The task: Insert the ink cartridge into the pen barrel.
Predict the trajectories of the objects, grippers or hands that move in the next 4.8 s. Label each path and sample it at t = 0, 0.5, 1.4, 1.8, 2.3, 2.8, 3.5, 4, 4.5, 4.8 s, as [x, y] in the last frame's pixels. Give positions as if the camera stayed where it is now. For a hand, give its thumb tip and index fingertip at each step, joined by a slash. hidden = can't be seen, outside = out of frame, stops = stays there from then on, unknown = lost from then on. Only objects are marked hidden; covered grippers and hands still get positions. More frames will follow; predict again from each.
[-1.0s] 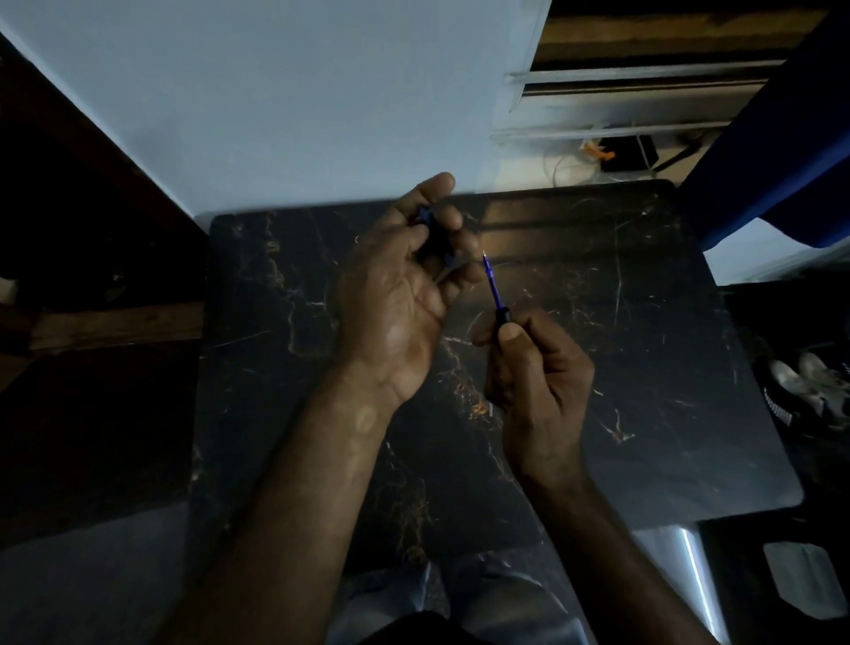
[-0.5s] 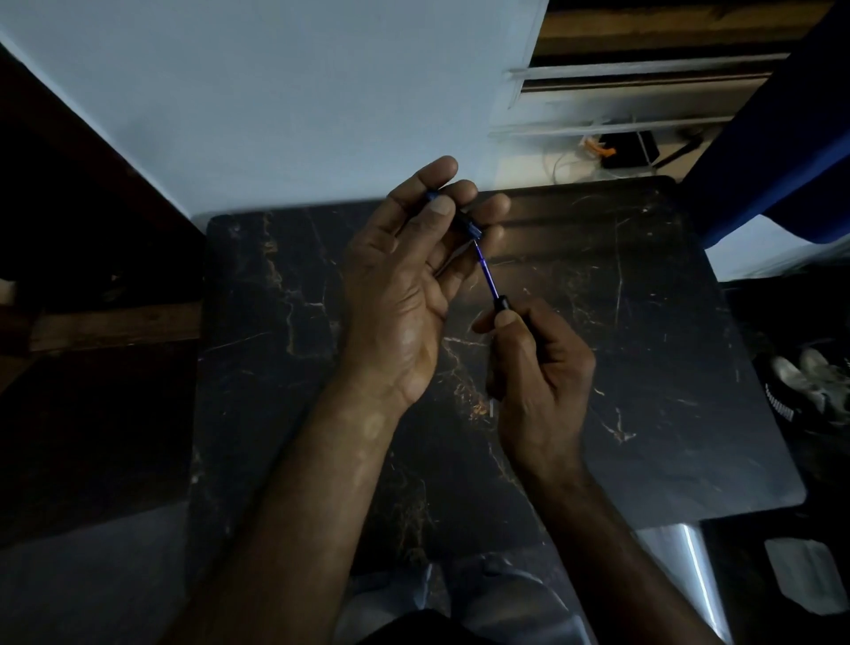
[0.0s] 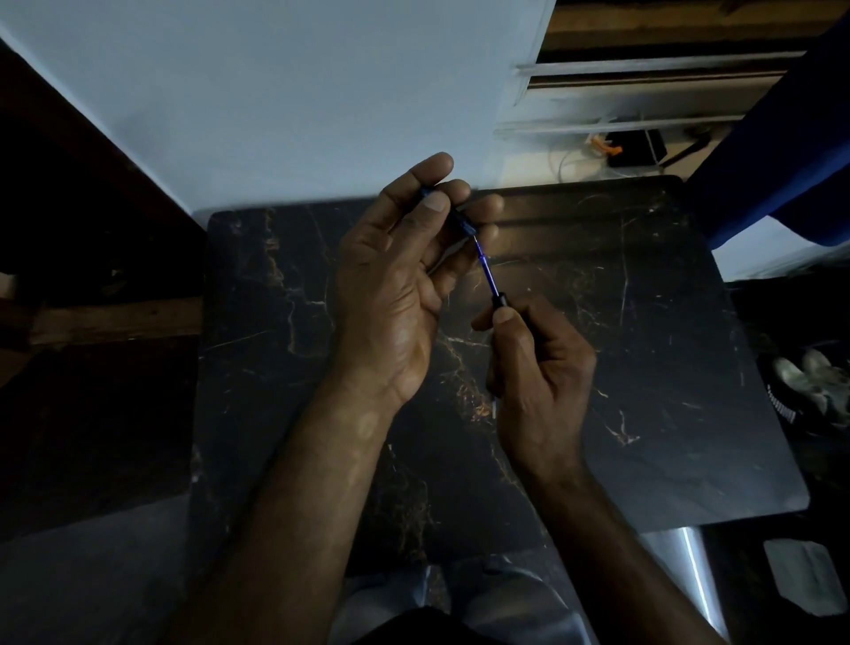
black pen barrel with refill: [501, 306] [490, 300] [447, 321] [447, 305] [456, 300] [458, 316] [447, 328] [455, 332] [471, 335] [471, 345]
blue-tipped pen grip section: [452, 213] [463, 242] [402, 243] [406, 227] [416, 221] [429, 239] [423, 262] [436, 255] [462, 288] [458, 301]
left hand: [437, 213]/[452, 175] [465, 245]/[466, 202] [407, 267]/[404, 225] [407, 251]/[399, 204] [417, 245]/[413, 202] [427, 257]/[430, 220] [426, 278]/[427, 254] [438, 277]/[447, 254] [408, 383]/[391, 380] [407, 377]/[396, 375]
right hand: [506, 306]/[479, 326] [492, 296]/[470, 295] [445, 272]/[418, 285] [446, 286]/[430, 312] [461, 279]/[429, 315] [467, 285]/[425, 324] [438, 304]/[422, 321] [457, 300]/[433, 334] [473, 327]/[449, 349] [472, 334]/[445, 347]

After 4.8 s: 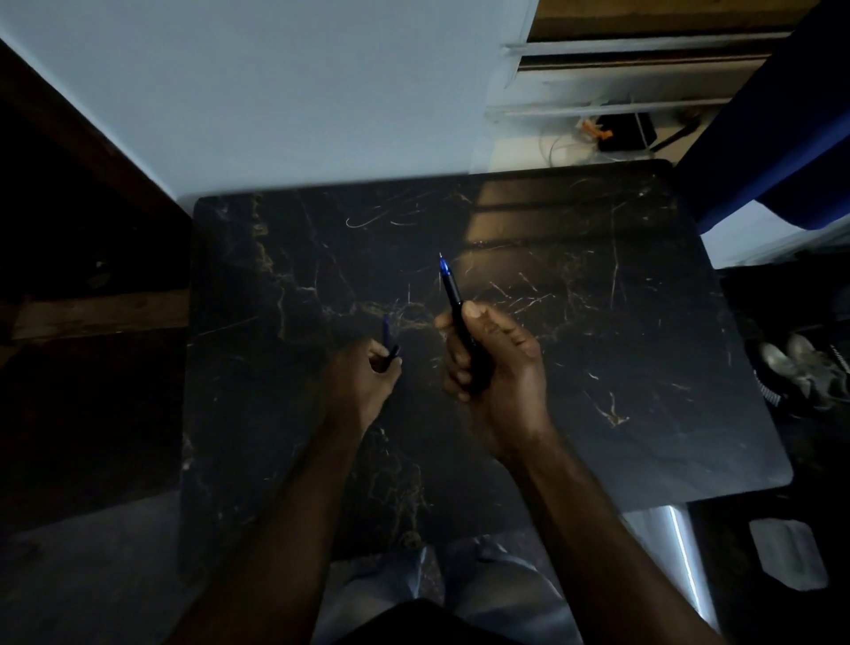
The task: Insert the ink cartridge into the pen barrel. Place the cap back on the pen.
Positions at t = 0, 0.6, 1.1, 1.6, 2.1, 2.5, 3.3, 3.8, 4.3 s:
black pen barrel with refill: [461, 322] [456, 267] [469, 269] [462, 276] [454, 290] [454, 293] [462, 273] [396, 293] [371, 367]
blue-tipped pen grip section: [448, 278] [428, 226] [444, 228] [432, 241] [426, 260] hidden hidden hidden hidden
dark blue pen cap: [386, 359] [367, 189] [383, 227] [377, 223] [385, 239] [406, 238] [432, 212] [369, 246] [360, 326]
left hand: [398, 361]/[387, 360] [367, 188]/[388, 182] [376, 208]/[407, 191] [369, 202]/[397, 218] [387, 215]/[404, 238] [411, 217]/[417, 246] [436, 223]/[418, 179] [378, 259]/[365, 213] [370, 328]/[359, 322]
right hand: [463, 310]/[436, 324] [464, 275]/[454, 245] [478, 280]/[472, 256] [474, 285]/[470, 264] [467, 299]/[463, 282] [467, 304]/[479, 309] [469, 291]/[473, 291] [415, 304]/[409, 300] [438, 392]/[427, 385]

